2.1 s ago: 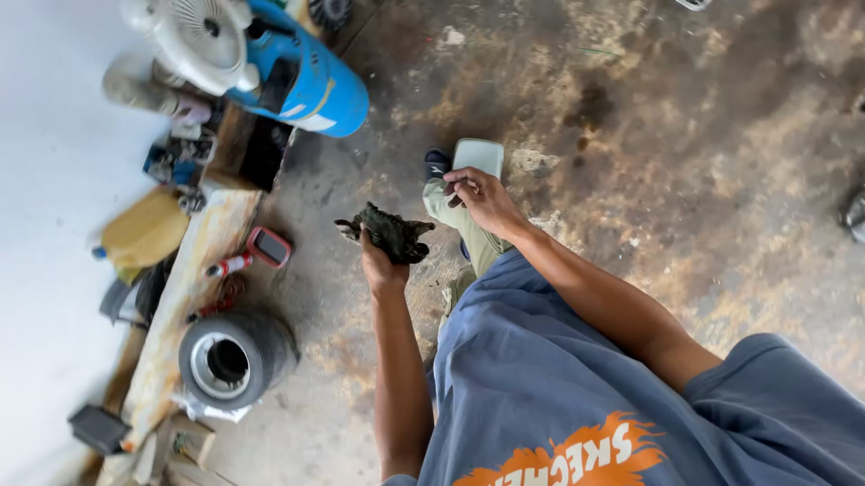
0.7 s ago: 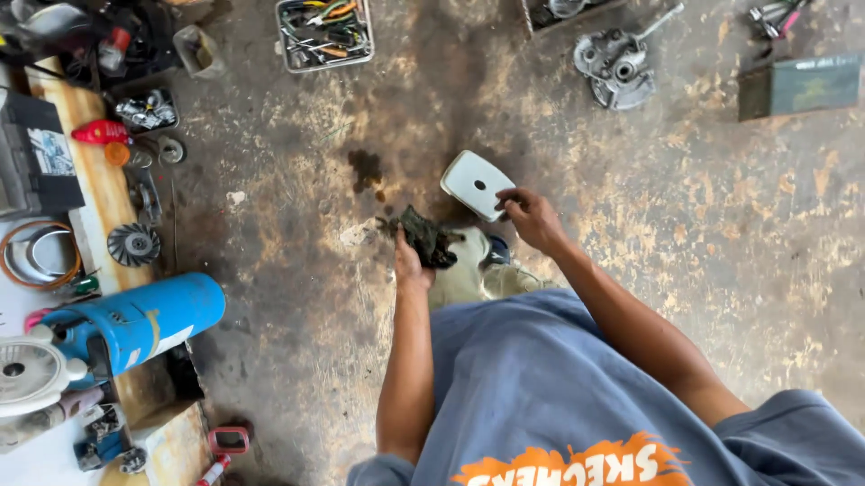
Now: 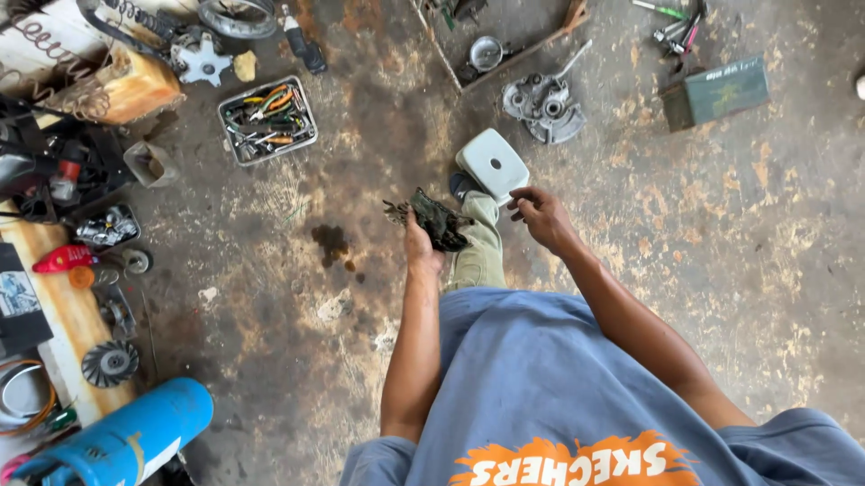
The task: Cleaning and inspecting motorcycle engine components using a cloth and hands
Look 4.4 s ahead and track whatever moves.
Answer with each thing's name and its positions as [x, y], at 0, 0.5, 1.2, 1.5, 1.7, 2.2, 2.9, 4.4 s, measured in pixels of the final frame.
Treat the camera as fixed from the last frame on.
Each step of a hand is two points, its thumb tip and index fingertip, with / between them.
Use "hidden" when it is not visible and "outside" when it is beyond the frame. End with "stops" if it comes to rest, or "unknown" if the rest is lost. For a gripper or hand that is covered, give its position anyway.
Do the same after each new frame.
dark greasy cloth rag: [435, 220] [481, 142] [495, 102] [504, 104] [502, 92] [485, 68] [475, 57] [466, 64]
left hand: [410, 205]/[430, 207] [508, 120]/[494, 130] [494, 51]/[490, 95] [499, 62]/[499, 98] [502, 55]/[499, 91] [489, 28]/[485, 69] [481, 29]/[467, 53] [467, 56]/[451, 61]
right hand: [521, 202]/[510, 194] [480, 191]/[479, 183] [505, 140]/[490, 114] [513, 126]/[507, 111] [509, 109]/[508, 102] [488, 70]/[502, 72] [484, 62]/[481, 51] [470, 173]/[468, 174]

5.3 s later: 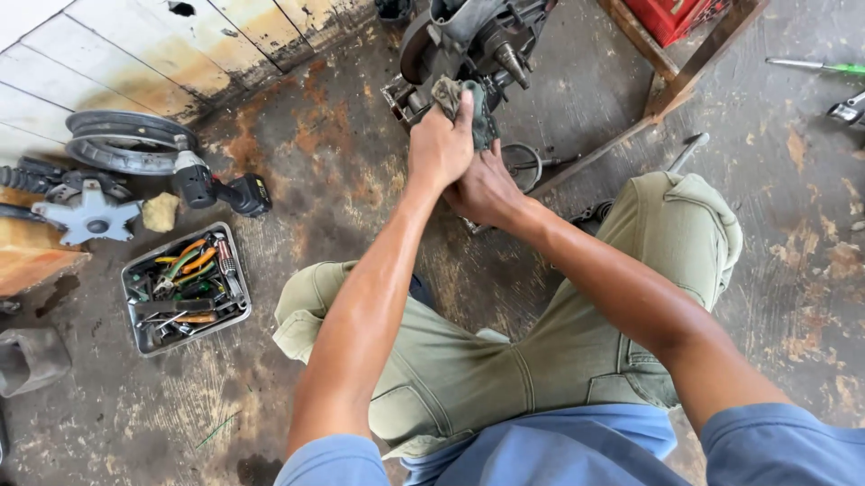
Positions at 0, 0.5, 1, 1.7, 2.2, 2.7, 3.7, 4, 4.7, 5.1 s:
dark greasy cloth rag: [466, 111] [444, 141] [506, 156] [484, 111] [480, 109] [484, 118] [483, 121] [499, 131] [479, 112] [480, 121]
left hand: [469, 96]/[464, 134] [446, 103]/[459, 158] [420, 105]/[412, 125] [422, 112]/[419, 132] [426, 116]/[421, 135] [428, 118]/[421, 136] [440, 133]/[419, 123] [458, 131]/[449, 160] [469, 119]/[457, 133] [470, 105]/[463, 122]
right hand: [448, 186]/[452, 173] [448, 189]/[445, 133] [500, 130]/[512, 141] [477, 122]/[494, 125] [475, 124]/[492, 114] [480, 116]/[483, 131] [476, 121]/[485, 139] [509, 97]/[501, 129] [477, 142]/[467, 132] [478, 138]/[468, 131]

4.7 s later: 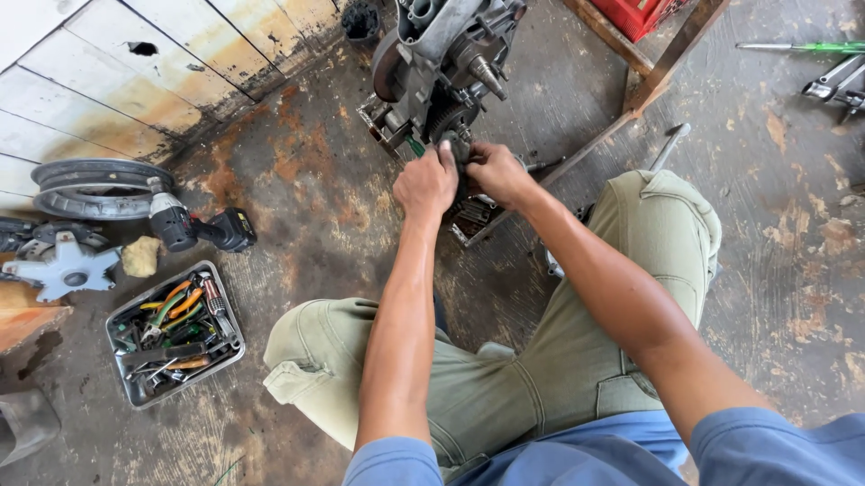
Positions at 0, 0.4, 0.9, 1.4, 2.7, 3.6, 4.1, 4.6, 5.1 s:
dark greasy cloth rag: [457, 151] [459, 163] [442, 160] [459, 150] [437, 142] [458, 226] [452, 276] stops
round silver engine cover: [496, 188] [496, 188] [496, 188] [496, 188] [496, 188] [496, 188] [496, 188] [428, 172] [391, 196]
left hand: [449, 150]/[440, 163] [449, 138]/[444, 153] [420, 135]/[432, 156] [440, 122]/[483, 146] [454, 118]/[456, 136] [349, 91]/[345, 124] [359, 118]/[342, 145] [362, 126]/[346, 137] [370, 146]/[347, 165]
right hand: [460, 172]/[449, 163] [461, 170]/[450, 164] [455, 161]/[444, 147] [471, 141]/[474, 159] [451, 172]/[440, 122] [470, 233]/[481, 235] [485, 190]/[493, 193] [497, 164]/[506, 166] [480, 185]/[482, 182]

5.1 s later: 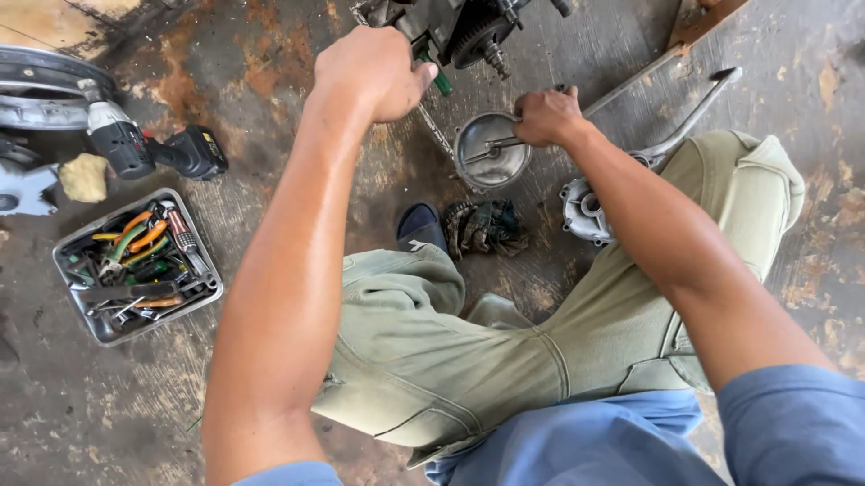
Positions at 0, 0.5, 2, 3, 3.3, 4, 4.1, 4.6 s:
dark greasy cloth rag: [485, 228] [485, 228] [497, 49] [550, 40] [544, 37] [537, 20] [533, 38] [519, 47]
round silver engine cover: [492, 150] [502, 99] [538, 151] [644, 139] [641, 138] [575, 99] [582, 80] [565, 74]
left hand: [419, 67]/[386, 90] [450, 92]/[383, 74] [462, 64]/[439, 92] [521, 40]/[479, 73] [519, 43]/[475, 74] [473, 9]/[448, 48] [478, 10]/[450, 30] [478, 25]/[440, 26]
right hand: [522, 123]/[522, 119] [502, 103]/[504, 105] [476, 117]/[470, 75] [518, 82]/[528, 76] [512, 86]/[516, 77] [516, 82]/[502, 54] [513, 99]/[507, 77] [494, 125]/[476, 99]

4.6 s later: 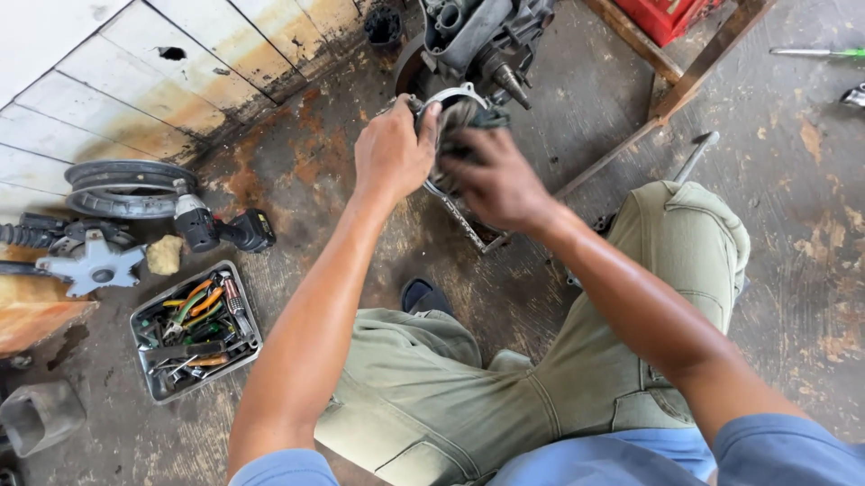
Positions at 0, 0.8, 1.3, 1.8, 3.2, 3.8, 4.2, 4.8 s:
dark greasy cloth rag: [469, 128] [509, 144] [504, 168] [478, 158] [455, 211] [454, 197] [452, 197] [534, 118]
round silver engine cover: [453, 138] [422, 110] [409, 95] [421, 103] [454, 117] [428, 107] stops
left hand: [439, 116]/[417, 119] [381, 77]/[377, 106] [361, 66]/[363, 90] [378, 70]/[378, 90] [462, 120]/[430, 111] [433, 109]/[403, 101] [433, 109]/[401, 97] [369, 94]/[391, 100]
right hand: [462, 186]/[443, 167] [526, 112]/[502, 119] [538, 107]/[489, 124] [464, 183]/[459, 157] [446, 189]/[444, 178] [452, 248]/[454, 183] [440, 258]/[447, 156] [560, 104]/[551, 75]

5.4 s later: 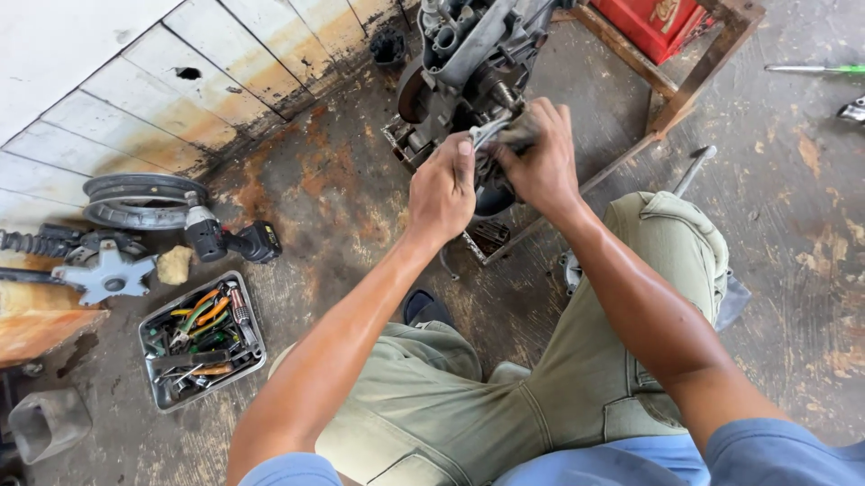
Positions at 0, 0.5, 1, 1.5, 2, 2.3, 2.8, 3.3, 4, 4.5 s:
dark greasy cloth rag: [516, 135] [548, 120] [516, 126] [484, 109] [467, 116] [547, 93] [536, 101] [479, 166] [528, 125] [513, 127]
round silver engine cover: [484, 159] [506, 156] [459, 122] [467, 155] [446, 133] [456, 134] [449, 117] [456, 96] [445, 107] [444, 123]
left hand: [466, 144]/[478, 143] [477, 164]/[493, 174] [419, 134]/[419, 134] [447, 156]/[460, 154] [422, 137]/[441, 133] [392, 134]/[412, 123] [388, 131]/[404, 114] [390, 120]/[410, 121] [372, 122]/[403, 106] [396, 119]/[397, 112]
right hand: [479, 147]/[507, 136] [519, 132]/[510, 81] [514, 116]/[534, 59] [484, 133]/[477, 111] [440, 168]/[433, 128] [567, 83]/[551, 61] [540, 103]/[550, 52] [448, 176]/[453, 201] [514, 118]/[506, 122] [503, 122]/[501, 138]

